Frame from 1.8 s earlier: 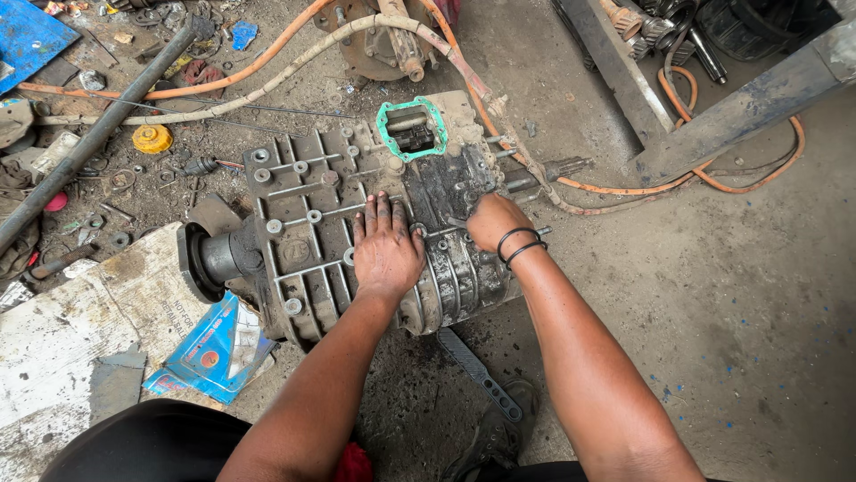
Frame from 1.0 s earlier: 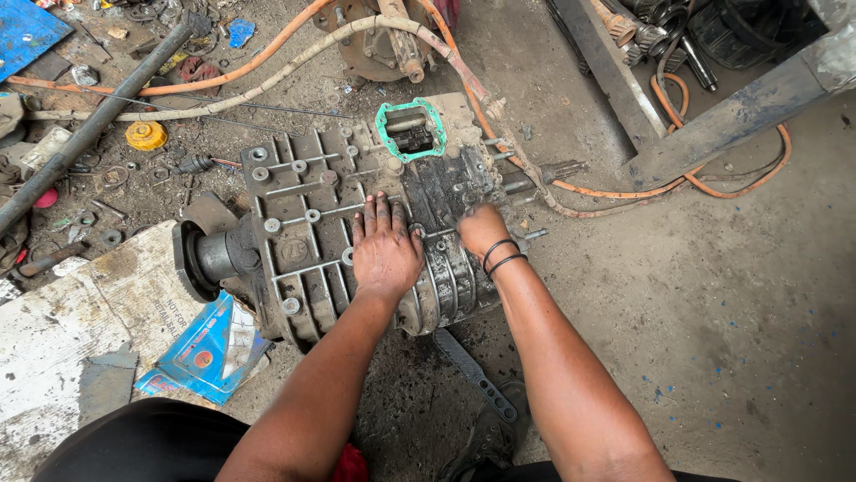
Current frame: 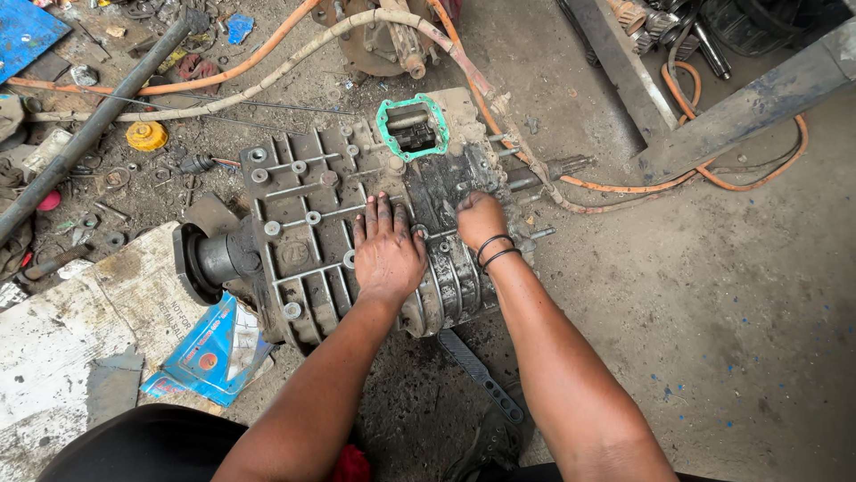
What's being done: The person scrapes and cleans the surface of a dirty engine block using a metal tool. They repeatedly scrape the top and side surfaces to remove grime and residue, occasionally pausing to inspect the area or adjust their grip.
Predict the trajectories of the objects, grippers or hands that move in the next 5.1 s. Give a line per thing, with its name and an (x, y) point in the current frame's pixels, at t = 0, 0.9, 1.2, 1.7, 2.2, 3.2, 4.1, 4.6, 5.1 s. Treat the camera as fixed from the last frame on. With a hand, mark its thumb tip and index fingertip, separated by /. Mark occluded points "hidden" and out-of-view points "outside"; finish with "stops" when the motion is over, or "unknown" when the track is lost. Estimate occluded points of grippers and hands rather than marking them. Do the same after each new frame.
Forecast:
flat metal scraper blade: (453, 210) (449, 205) (461, 224) (443, 203) (434, 194) (459, 213) (450, 222) (448, 221) (479, 219)
right hand: (466, 216)/(461, 216) (459, 211)/(460, 205) (475, 224)/(473, 219) (455, 204)/(451, 207) (445, 203)/(441, 198) (465, 211)/(461, 215) (450, 216)/(445, 216) (452, 221)/(455, 217) (490, 222)/(485, 219)

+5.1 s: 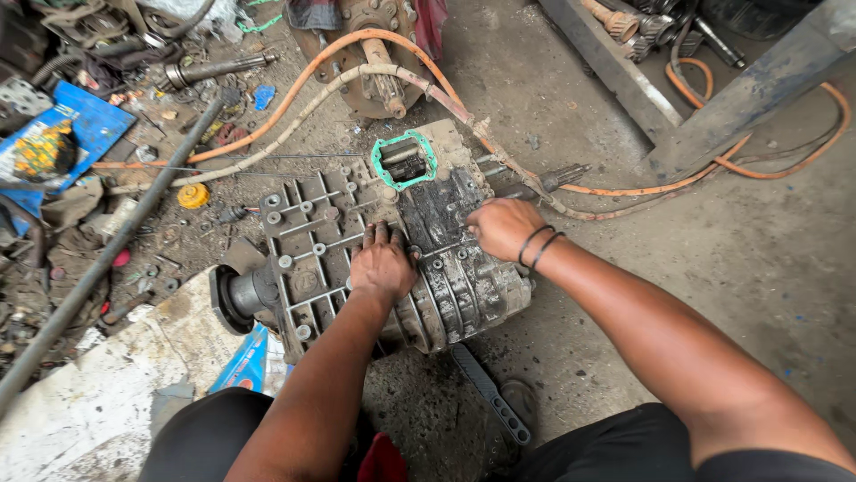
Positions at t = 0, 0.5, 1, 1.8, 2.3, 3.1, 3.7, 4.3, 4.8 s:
flat metal scraper blade: (467, 228) (450, 242) (456, 250) (446, 251) (435, 235) (450, 233) (441, 204) stops
left hand: (413, 251)/(393, 224) (429, 277)/(397, 222) (415, 279)/(388, 233) (403, 273)/(385, 237) stops
right hand: (477, 229)/(474, 227) (470, 247)/(452, 239) (471, 254)/(457, 244) (468, 258)/(451, 248) (452, 245)/(437, 234) (472, 242)/(452, 240) (464, 192)/(453, 195) (451, 199)/(454, 202) (450, 201)/(450, 201)

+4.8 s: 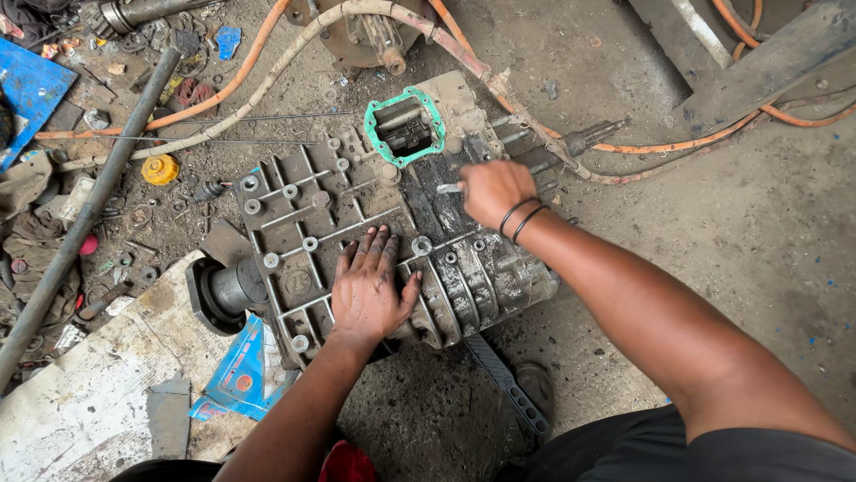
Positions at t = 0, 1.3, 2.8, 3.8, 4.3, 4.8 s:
flat metal scraper blade: (451, 187) (459, 168) (457, 169) (447, 189) (462, 167) (464, 167)
left hand: (414, 271)/(391, 231) (413, 273)/(389, 235) (413, 277)/(390, 244) stops
right hand: (464, 185)/(464, 184) (472, 165)/(476, 170) (468, 170)/(474, 170) (466, 194)/(463, 192) (475, 165)/(481, 170) (475, 165)/(480, 169)

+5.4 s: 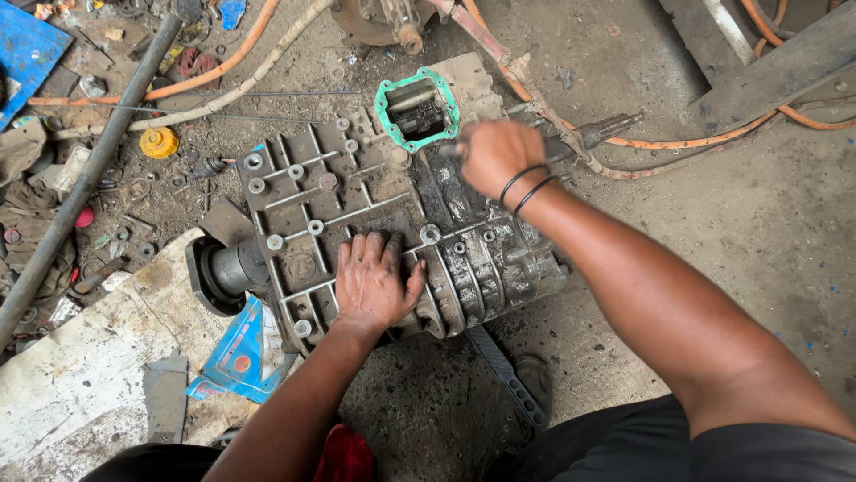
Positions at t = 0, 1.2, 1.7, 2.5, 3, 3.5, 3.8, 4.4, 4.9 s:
flat metal scraper blade: (452, 150) (473, 137) (452, 163) (451, 166) (456, 174) (460, 182) (463, 187) (452, 170) (457, 176)
right hand: (465, 151)/(470, 155) (485, 137)/(496, 144) (466, 164)/(469, 166) (470, 173)/(472, 172) (470, 183)/(472, 176) (481, 187)/(479, 179) (489, 198)/(464, 186) (475, 178)/(456, 170) (481, 186)/(460, 179)

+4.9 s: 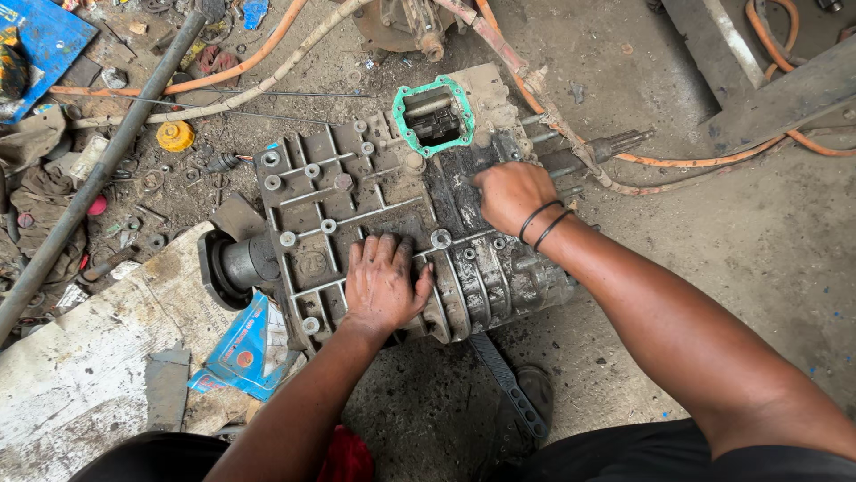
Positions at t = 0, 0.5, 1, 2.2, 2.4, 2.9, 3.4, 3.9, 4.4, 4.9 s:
flat metal scraper blade: (472, 183) (466, 174) hidden hidden hidden hidden (493, 191) (487, 176) (482, 173) (471, 170)
right hand: (496, 195)/(475, 187) (486, 191)/(466, 176) (478, 190)/(469, 185) (507, 212)/(492, 200) (494, 203)/(488, 191) (494, 191)/(485, 182) (488, 183)/(497, 193) (491, 189)/(498, 188) (482, 185)/(490, 192) (485, 186)/(491, 175)

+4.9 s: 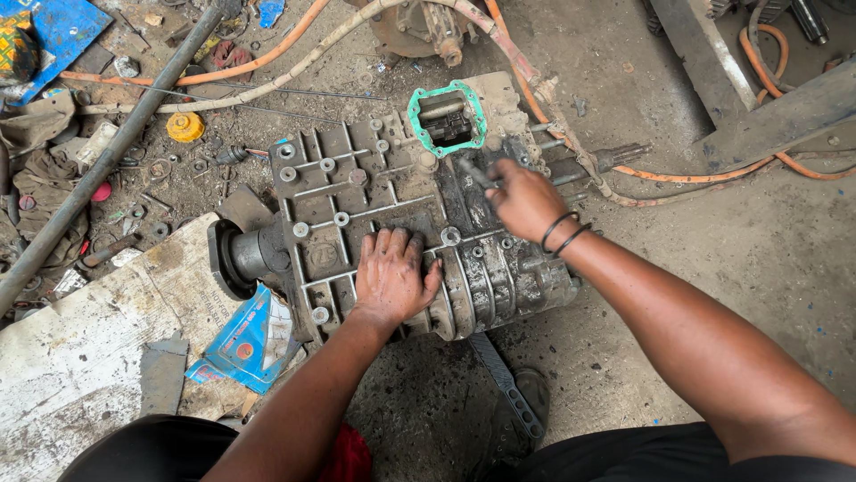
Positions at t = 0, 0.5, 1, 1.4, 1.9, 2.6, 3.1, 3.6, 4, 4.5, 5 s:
flat metal scraper blade: (477, 175) (504, 178) (494, 177) (497, 176) (499, 187) hidden hidden hidden (508, 179) (492, 187) hidden
right hand: (491, 192)/(496, 182) (515, 186)/(505, 171) (519, 191)/(496, 182) (512, 185)/(496, 175) (508, 193)/(502, 189) (511, 185)/(505, 182) (504, 181)/(495, 180) (497, 186)/(493, 176) (504, 169)/(518, 186) (496, 180)/(489, 184) (495, 178)/(494, 183)

